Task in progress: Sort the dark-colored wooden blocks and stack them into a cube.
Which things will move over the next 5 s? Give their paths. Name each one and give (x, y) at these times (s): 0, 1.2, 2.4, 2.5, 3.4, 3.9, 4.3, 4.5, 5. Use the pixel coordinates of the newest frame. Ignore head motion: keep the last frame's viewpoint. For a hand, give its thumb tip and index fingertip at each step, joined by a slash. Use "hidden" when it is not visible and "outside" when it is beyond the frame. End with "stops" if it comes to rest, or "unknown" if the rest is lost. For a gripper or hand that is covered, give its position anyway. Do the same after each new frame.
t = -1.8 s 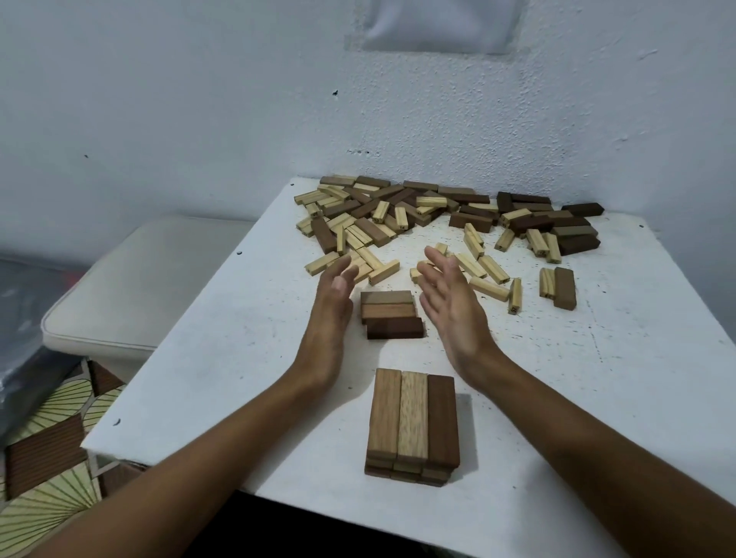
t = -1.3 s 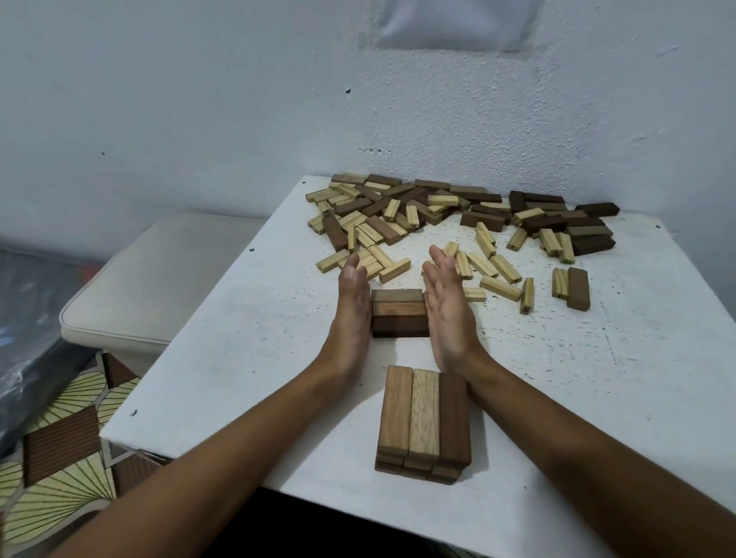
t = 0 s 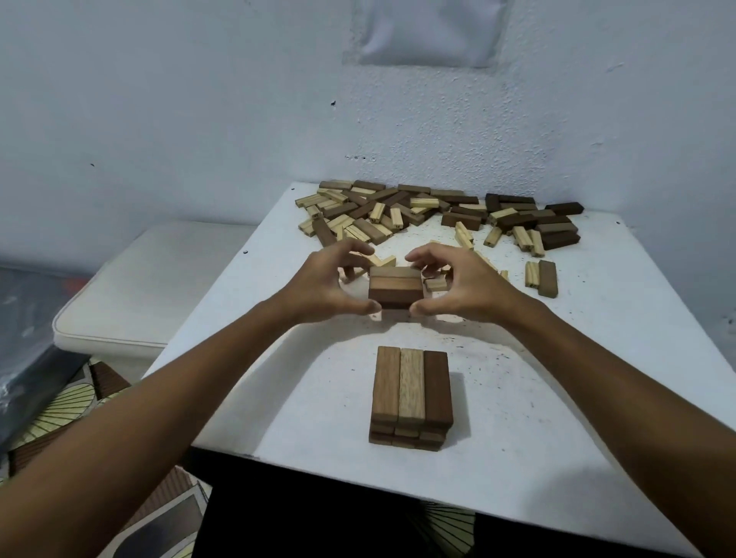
row of three mixed-brown wooden blocks: (396, 286) (417, 376) (415, 377) (414, 379) (415, 378) (416, 378) (417, 371) stops
left hand: (382, 312)/(373, 257) (396, 419)/(393, 330) (396, 407)/(390, 325) (385, 366)/(388, 324) (346, 352)/(402, 342) (352, 353)/(404, 346) (353, 344)/(385, 323) (354, 332)/(390, 314) (344, 332)/(385, 316)
right hand: (412, 308)/(406, 260) (439, 409)/(432, 338) (435, 401)/(428, 342) (452, 354)/(436, 322) (490, 385)/(430, 340) (482, 373)/(418, 343) (481, 360)/(432, 340) (486, 342)/(450, 319) (491, 346)/(445, 321)

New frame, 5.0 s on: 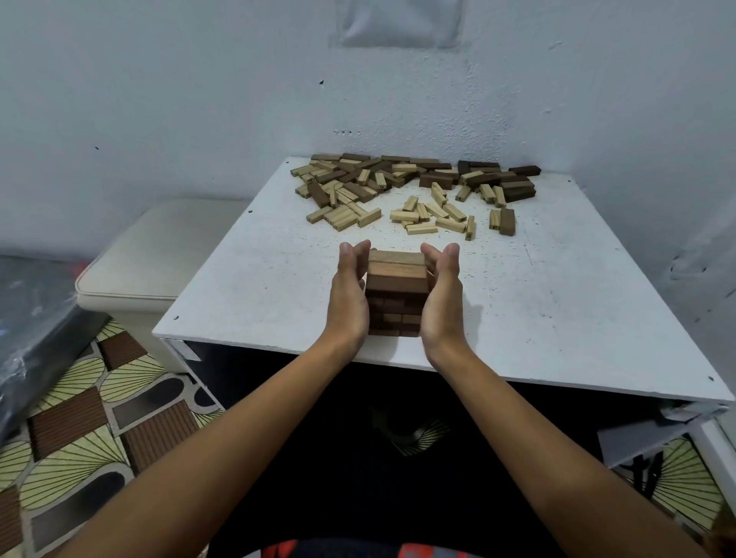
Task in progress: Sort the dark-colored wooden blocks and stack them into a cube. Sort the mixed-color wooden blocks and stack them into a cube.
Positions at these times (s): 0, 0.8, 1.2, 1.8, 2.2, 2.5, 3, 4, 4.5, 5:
row of three mixed-brown wooden blocks: (397, 272) (397, 270) (396, 271) (416, 268) (471, 263) (526, 264) (608, 277) (632, 278) stops
stacked wooden block tower: (396, 303) (396, 301) (395, 300) (413, 295) (465, 289) (516, 291) (592, 303) (615, 300) stops
left hand: (342, 241)/(373, 238) (387, 337)/(365, 237) (389, 335)/(371, 236) (405, 329)/(389, 234) (453, 323)/(447, 230) (499, 323)/(499, 234) (563, 333)/(577, 245) (553, 340)/(558, 263) (427, 320)/(428, 289) (344, 226)/(326, 206)
right hand: (452, 245)/(420, 241) (393, 340)/(437, 228) (393, 334)/(436, 228) (409, 327)/(450, 227) (458, 322)/(505, 228) (505, 321)/(561, 234) (578, 340)/(647, 258) (629, 378)/(646, 347) (476, 325)/(477, 301) (455, 196)/(471, 188)

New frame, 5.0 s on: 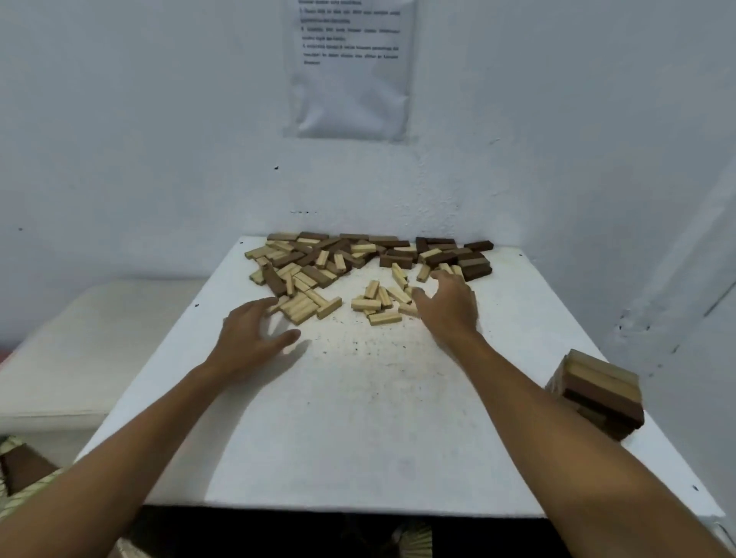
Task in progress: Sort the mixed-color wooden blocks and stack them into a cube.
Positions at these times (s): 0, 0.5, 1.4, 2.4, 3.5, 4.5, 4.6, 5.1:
pile of loose wooden blocks: (363, 268) (364, 276) (364, 291) (354, 289) (351, 292) stops
left hand: (300, 331)/(281, 300) (280, 252)/(268, 244) (324, 253)/(314, 241) (324, 239)/(313, 238) (323, 250)/(325, 242) (346, 287)/(344, 268) (346, 290)/(345, 276) (318, 284)/(314, 270)
right hand: (417, 287)/(431, 276) (447, 243)/(474, 237) (421, 245)/(436, 240) (389, 240)/(396, 248) (374, 243)/(362, 240) (403, 261)/(423, 260) (390, 261)/(400, 263) (428, 262)/(445, 258)

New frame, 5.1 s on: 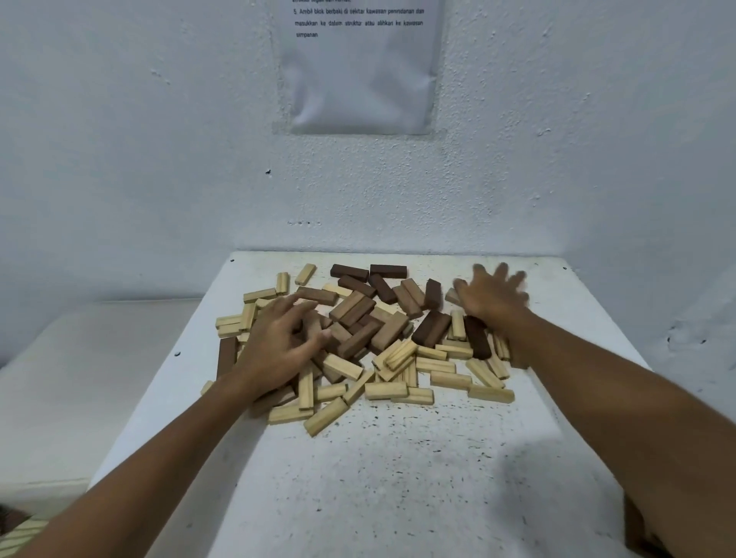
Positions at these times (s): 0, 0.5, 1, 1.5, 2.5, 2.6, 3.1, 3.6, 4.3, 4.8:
pile of loose wooden blocks: (366, 343) (360, 341) (368, 342) (362, 360) stops
dark brown wooden block: (350, 273) (350, 273) (352, 275) (345, 272) (301, 368) (297, 408) (303, 521) (307, 557) outside (358, 555)
pair of dark brown wooden blocks: (385, 280) (385, 280) (384, 279) (379, 282) (357, 333) (358, 368) (383, 515) (393, 532) (397, 545) (398, 545)
left hand: (326, 330)/(320, 303) (337, 318)/(330, 294) (362, 282)/(358, 269) (349, 274)/(348, 265) (317, 351)/(313, 333) (309, 389)/(303, 372) (317, 481)/(304, 475) outside/(334, 509) outside/(368, 506) outside/(383, 474)
right hand: (457, 284)/(476, 275) (381, 289)/(366, 284) (375, 286)/(385, 266) (365, 298)/(384, 280) (346, 352)/(366, 337) (352, 392)/(366, 373) (382, 535)/(406, 504) (422, 528)/(381, 486) outside/(371, 491) outside/(394, 486)

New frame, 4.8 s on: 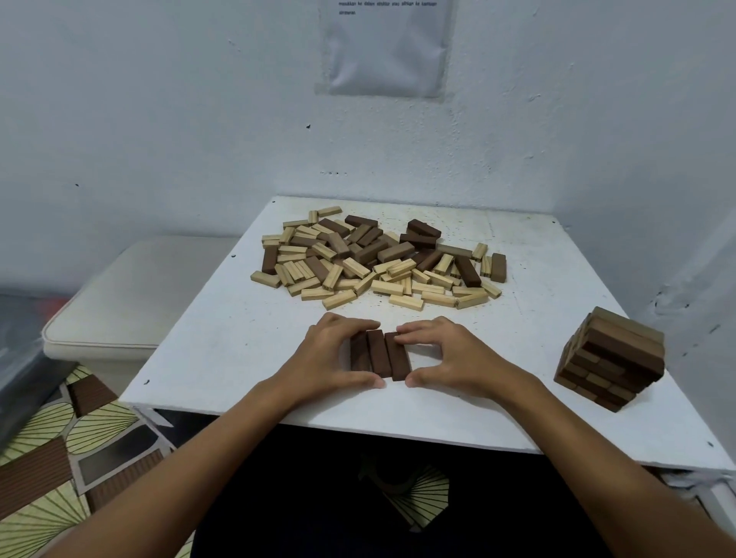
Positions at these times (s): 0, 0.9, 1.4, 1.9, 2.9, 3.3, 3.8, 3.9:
dark brown wooden block: (360, 352) (361, 357) (361, 358) (362, 358) (571, 282) (616, 317) (607, 322) (606, 323)
pair of dark brown wooden blocks: (388, 354) (388, 359) (388, 359) (388, 359) (614, 293) (658, 329) (649, 335) (647, 336)
left hand: (386, 384)/(381, 320) (381, 387)/(380, 317) (376, 390)/(376, 313) (378, 386)/(379, 316) (581, 317)/(600, 242) (623, 347)/(645, 281) (610, 350)/(633, 288) (610, 350)/(634, 289)
right hand: (403, 379)/(389, 332) (397, 383)/(392, 336) (388, 388)/(391, 315) (382, 384)/(387, 305) (590, 317)/(619, 231) (637, 351)/(666, 272) (630, 357)/(657, 282) (627, 357)/(655, 282)

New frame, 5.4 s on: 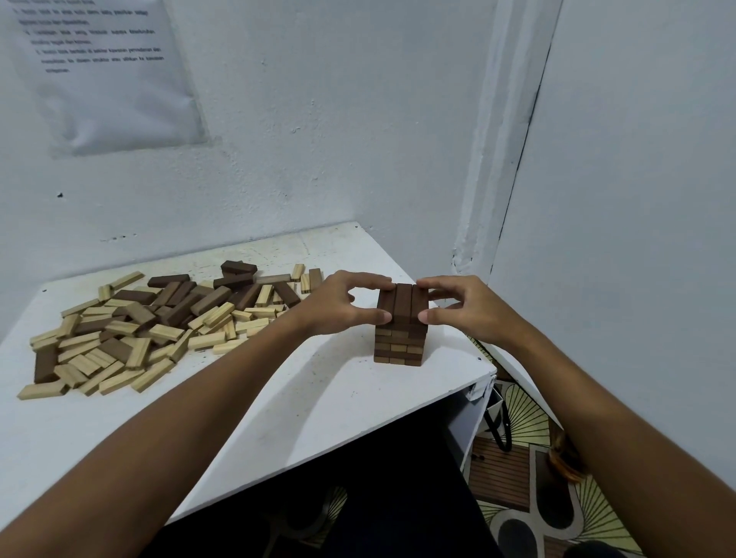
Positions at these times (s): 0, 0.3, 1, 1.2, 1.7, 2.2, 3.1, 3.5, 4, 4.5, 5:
medium brown wooden block: hidden hidden hidden hidden hidden (174, 314) (182, 399) (188, 404) hidden hidden hidden
dark brown wooden block: (280, 296) (280, 296) (280, 296) (278, 295) (273, 291) (268, 288) (223, 387) (223, 387) (229, 387) (229, 382) (226, 388)
medium brown wooden block: hidden hidden hidden hidden hidden hidden (227, 295) (239, 300) (245, 301) (242, 308) (232, 351)
left hand: (390, 315)/(394, 285) (390, 315)/(395, 283) (257, 326)/(253, 304) (198, 349)/(189, 329) (191, 319)/(184, 295) (177, 306)/(188, 295) (182, 392)/(177, 365) (185, 396)/(183, 371) (231, 395)/(216, 362) (240, 388)/(215, 372) (232, 398)/(219, 380)
right hand: (418, 314)/(414, 281) (418, 313)/(414, 282) (288, 294)/(279, 272) (263, 311)/(260, 302) (247, 302)/(262, 284) (271, 289)/(260, 276) (207, 344)/(204, 329) (233, 316)/(232, 287) (234, 322)/(237, 289) (234, 324)/(241, 295) (238, 365)/(234, 328)

